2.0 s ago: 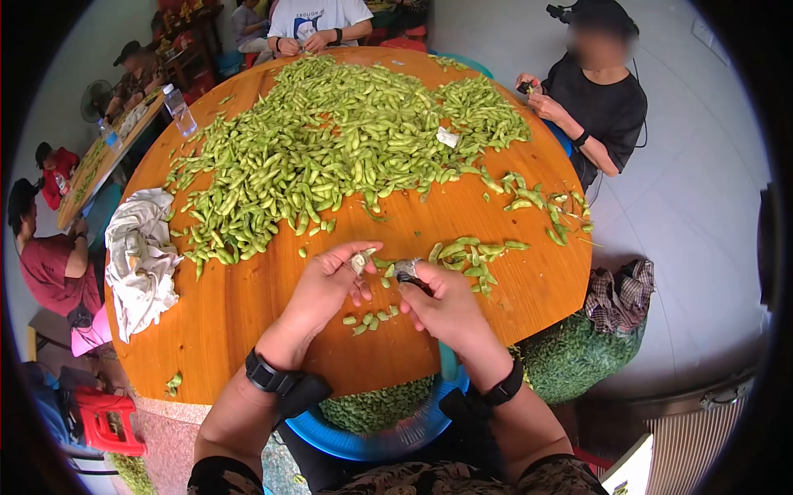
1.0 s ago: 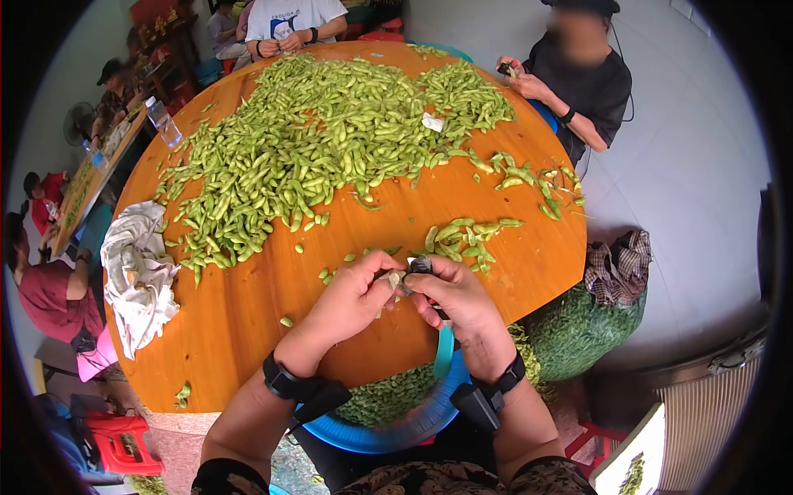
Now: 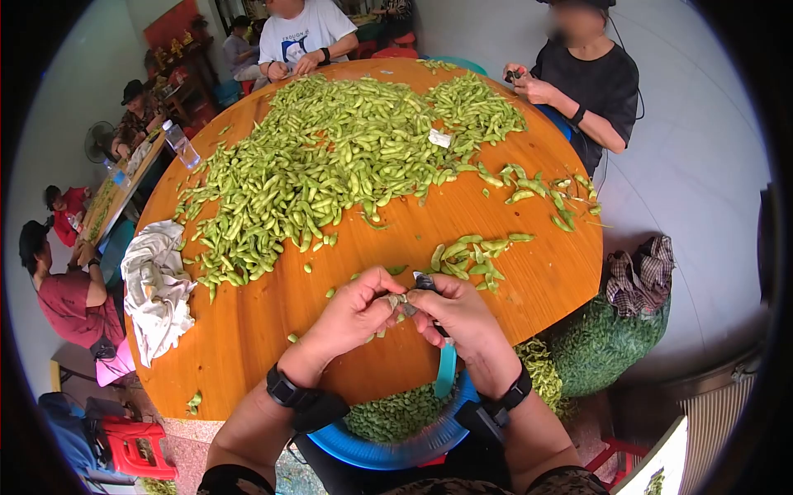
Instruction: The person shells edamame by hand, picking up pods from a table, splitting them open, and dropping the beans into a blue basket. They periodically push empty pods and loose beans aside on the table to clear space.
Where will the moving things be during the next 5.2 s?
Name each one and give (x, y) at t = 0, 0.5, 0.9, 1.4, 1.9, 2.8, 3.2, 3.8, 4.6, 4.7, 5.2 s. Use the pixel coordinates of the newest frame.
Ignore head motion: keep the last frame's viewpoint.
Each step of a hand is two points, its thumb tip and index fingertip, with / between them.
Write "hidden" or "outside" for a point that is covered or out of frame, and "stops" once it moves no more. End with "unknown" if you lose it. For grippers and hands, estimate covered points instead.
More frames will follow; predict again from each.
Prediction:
small knife with teal handle: (444, 335) (445, 327) (510, 312) (469, 293) (442, 320) (442, 326) (439, 321) (452, 334) (516, 310) stops
green edamame pod: (400, 301) (406, 292) (451, 289) hidden hidden hidden hidden hidden hidden hidden hidden
green edamame pod: hidden hidden hidden (363, 256) (397, 275) (393, 278) (390, 274) (401, 293) hidden hidden hidden
left hand: (391, 303)/(402, 295) (395, 299)/(396, 293) (360, 291)/(355, 284) (370, 260)/(370, 246) (388, 290)/(397, 266) (387, 293)/(393, 274) (387, 284)/(396, 276) (379, 290)/(387, 284) (396, 282)/(384, 253) (395, 270)/(392, 264) (422, 263)/(423, 240)
right hand: (411, 293)/(414, 304) (419, 284)/(424, 294) (483, 273)/(481, 284) (441, 285)/(438, 291) (410, 288)/(403, 291) (405, 290)/(402, 297) (405, 287)/(398, 288) (416, 303)/(412, 307) (491, 292)/(487, 283) (491, 292)/(485, 286) (497, 284)/(490, 284)

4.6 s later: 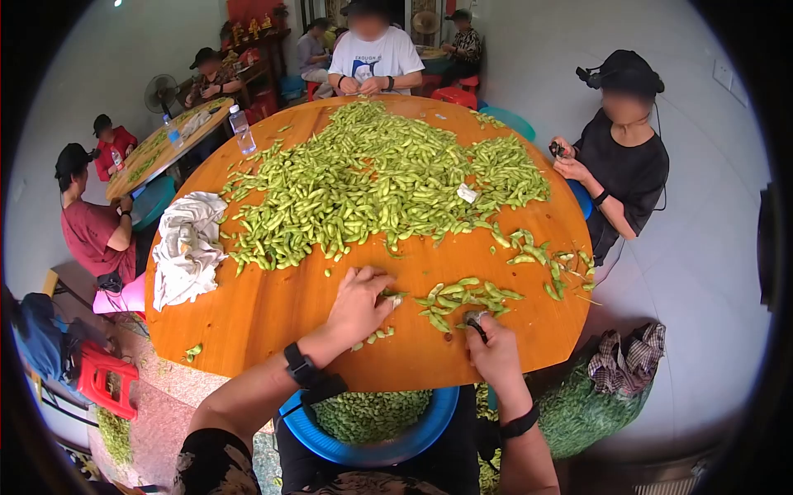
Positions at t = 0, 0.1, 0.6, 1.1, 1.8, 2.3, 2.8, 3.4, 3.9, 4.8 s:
small knife with teal handle: (487, 353) (488, 351) (490, 354) (481, 357) (420, 338) (419, 340) (428, 333) (417, 332) stops
green edamame pod: hidden hidden hidden (343, 252) (396, 287) (394, 292) (391, 285) (386, 284) (387, 287) (394, 284)
left hand: (396, 303)/(393, 278) (398, 293)/(396, 288) (419, 293)/(425, 276) (336, 261)/(332, 253) (387, 300)/(400, 279) (386, 299)/(397, 289) (383, 282)/(388, 281) (384, 298)/(394, 276) (378, 300)/(393, 277) (386, 298)/(396, 288)
right hand: (471, 332)/(469, 324) (469, 331)/(467, 326) (476, 327)/(471, 325) (465, 327)/(458, 321) (401, 305)/(395, 310) (404, 302)/(397, 302) (408, 299)/(402, 298) (393, 299)/(392, 305) (395, 299)/(391, 302) (402, 293)/(397, 288)

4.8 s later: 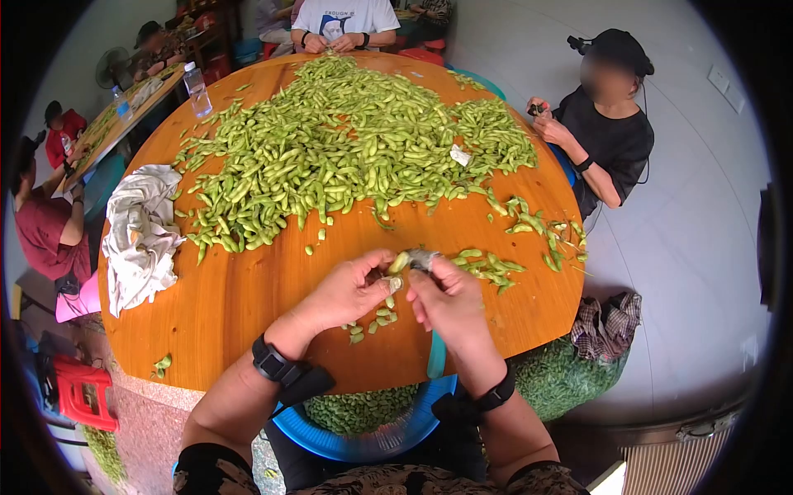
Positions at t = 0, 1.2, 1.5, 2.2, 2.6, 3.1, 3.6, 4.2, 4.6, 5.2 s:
small knife with teal handle: (437, 319) (475, 293) (482, 299) (454, 317) (433, 326) (423, 324) (433, 318) (426, 314) (419, 321) (436, 318)
green edamame pod: (399, 262) (453, 272) hidden hidden hidden hidden hidden hidden hidden hidden
green edamame pod: hidden hidden hidden (365, 242) (397, 265) (390, 266) (392, 265) (389, 258) (385, 258) (389, 264)
small heap of empty pods: (487, 266) (466, 273) (483, 267) stops
left hand: (389, 280)/(399, 266) (389, 295)/(393, 287) (349, 264)/(339, 260) (354, 250)/(359, 240) (386, 283)/(400, 260) (378, 280)/(393, 265) (386, 271)/(396, 264) (381, 276)/(389, 251) (373, 280)/(382, 253) (378, 278)/(390, 267)
right hand: (412, 275)/(405, 267) (464, 281)/(470, 274) (468, 291)/(470, 289) (425, 284)/(416, 282) (409, 282)/(401, 289) (402, 278)/(394, 278) (404, 275)/(394, 278) (405, 266)/(396, 271) (390, 278)/(382, 281) (404, 277)/(397, 283)

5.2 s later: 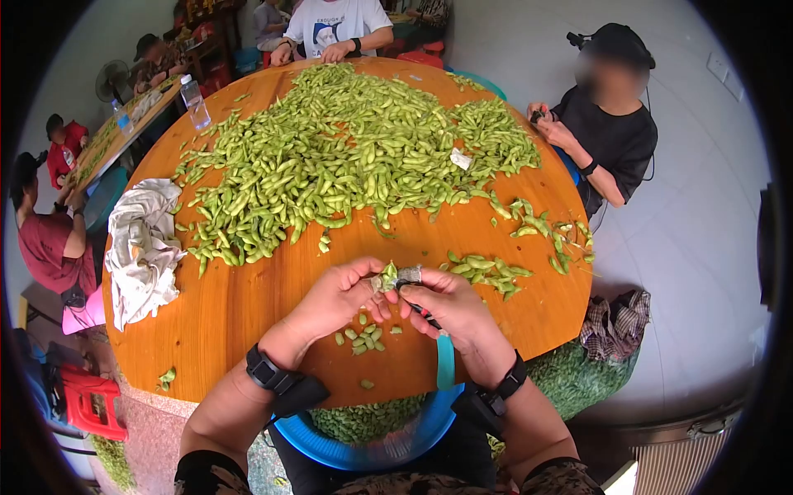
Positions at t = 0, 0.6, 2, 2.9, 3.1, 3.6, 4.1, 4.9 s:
small knife with teal handle: (439, 329) (430, 325) (428, 330) (477, 325) (404, 261) (323, 227) (478, 296) (408, 329)
green edamame pod: (389, 275) (385, 275) (403, 264) hidden hidden hidden hidden hidden
green edamame pod: hidden hidden hidden (310, 216) (308, 210) (287, 204) (339, 229) (378, 266)
left hand: (378, 289)/(390, 278) (380, 279)/(395, 263) (375, 288)/(382, 283) (310, 225)/(307, 218) (303, 221)/(303, 213) (281, 211)/(286, 205) (337, 246)/(336, 235) (366, 286)/(379, 248)
right hand: (405, 288)/(398, 294) (398, 284)/(391, 289) (413, 281)/(407, 278) (452, 299)/(445, 296) (391, 264)/(398, 254) (322, 233)/(326, 226) (443, 263)/(446, 259) (390, 277)/(384, 288)

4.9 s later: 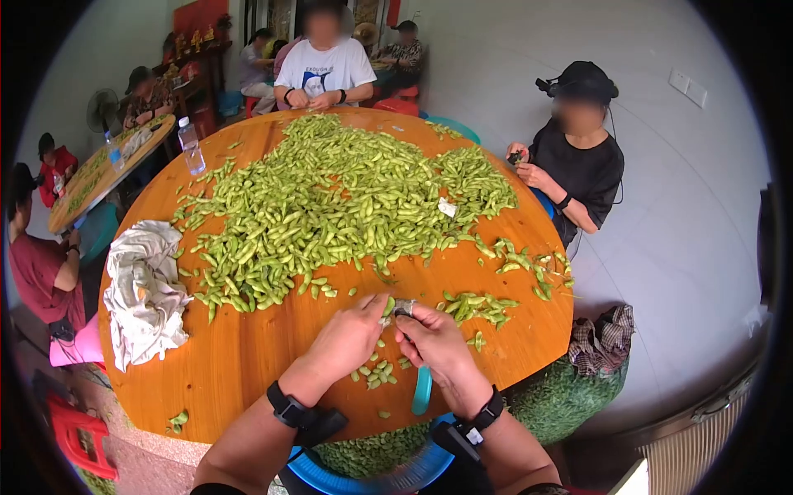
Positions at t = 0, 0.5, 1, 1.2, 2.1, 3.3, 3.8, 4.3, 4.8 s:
small knife with teal handle: (420, 359) (421, 358) (408, 360) (420, 354) (422, 354) (435, 353) (427, 364) (435, 364) (434, 368)
green edamame pod: (388, 307) (390, 309) (378, 309) (385, 306) (375, 313) (394, 328) (389, 324) (393, 329) (396, 335)
left hand: (378, 325)/(387, 292) (382, 315)/(395, 291) (371, 309)/(374, 306) (380, 306)/(390, 303) (369, 298)/(384, 293) (387, 317)/(389, 323) (384, 313)/(391, 313) (385, 320)/(391, 320) (386, 332)/(398, 321)
right hand: (400, 316)/(396, 326) (391, 320)/(388, 331) (388, 316)/(381, 320) (397, 312)/(391, 318) (390, 319)/(394, 327) (407, 331)/(421, 338) (399, 328)/(401, 334) (404, 334)/(411, 344) (404, 337)/(409, 346)

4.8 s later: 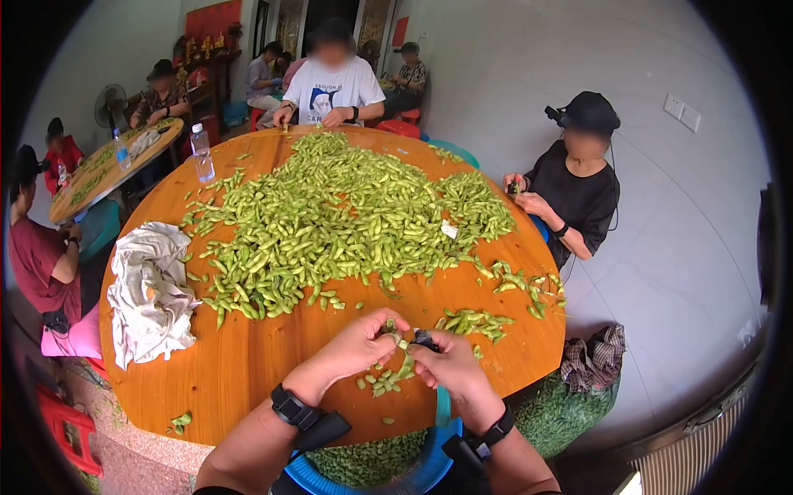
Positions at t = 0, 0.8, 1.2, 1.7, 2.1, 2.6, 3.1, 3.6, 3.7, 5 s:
small knife with teal handle: (437, 376) (432, 382) (441, 381) (455, 374) (451, 380) (509, 362) (512, 364) (463, 367) (451, 375) (445, 378)
green edamame pod: (403, 345) (400, 353) (405, 349) (422, 353) (422, 377) (476, 345) (481, 339) hidden hidden hidden
green edamame pod: hidden hidden hidden hidden hidden hidden (330, 277) (401, 324) (409, 331) (411, 338)
left hand: (393, 342)/(405, 332) (393, 340)/(401, 334) (392, 339)/(413, 335) (412, 349)/(414, 339) (416, 351)/(417, 349) (371, 382)/(387, 378) (330, 296)/(335, 288) (396, 328)/(404, 317) (404, 336)/(414, 324) (403, 349)/(406, 333)
right hand: (410, 347)/(415, 355) (403, 355)/(407, 363) (412, 350)/(415, 355) (430, 352)/(435, 353) (419, 356)/(421, 361) (488, 337)/(486, 346) (496, 341)/(497, 351) (446, 344)/(435, 346) (429, 346)/(415, 344) (424, 346)/(413, 343)

